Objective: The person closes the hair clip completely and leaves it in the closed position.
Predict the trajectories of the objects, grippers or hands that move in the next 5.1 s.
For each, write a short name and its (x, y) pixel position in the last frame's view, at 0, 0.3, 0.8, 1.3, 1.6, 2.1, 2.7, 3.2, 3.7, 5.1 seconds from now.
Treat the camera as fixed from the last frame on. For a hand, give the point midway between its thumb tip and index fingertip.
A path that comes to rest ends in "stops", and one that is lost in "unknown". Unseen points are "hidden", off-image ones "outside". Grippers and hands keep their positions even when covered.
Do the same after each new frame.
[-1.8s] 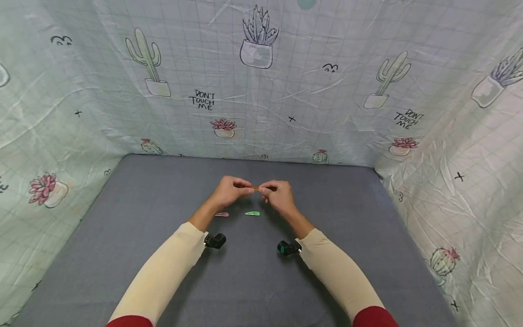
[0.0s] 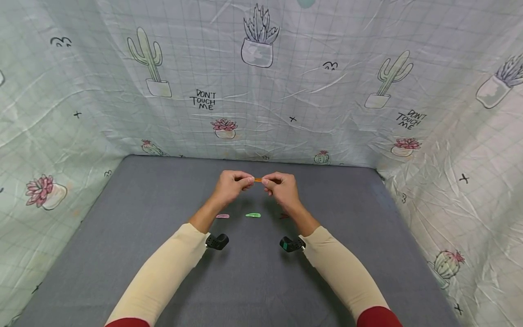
orange hair clip: (258, 180) (259, 181) (258, 182) (258, 183) (258, 184) (256, 184) (258, 184) (257, 185) (257, 185) (255, 195)
left hand: (252, 180) (252, 180) (252, 181) (252, 182) (252, 182) (251, 183) (252, 181) (251, 182) (251, 184) (249, 194)
right hand: (260, 180) (260, 180) (260, 181) (260, 183) (260, 183) (259, 184) (259, 183) (259, 184) (259, 185) (258, 195)

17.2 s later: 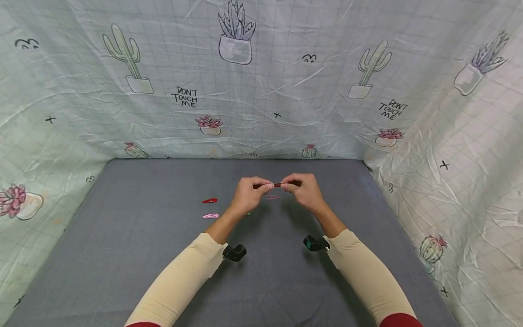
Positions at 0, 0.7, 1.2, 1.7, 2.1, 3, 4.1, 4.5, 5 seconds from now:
red hair clip: (277, 185) (274, 186) (274, 187) (274, 189) (274, 191) (275, 196) (274, 198) (274, 200) (275, 203)
left hand: (271, 186) (269, 186) (268, 186) (269, 188) (269, 190) (269, 194) (270, 198) (270, 200) (270, 203)
right hand: (280, 185) (276, 185) (276, 186) (278, 188) (277, 191) (278, 195) (278, 198) stops

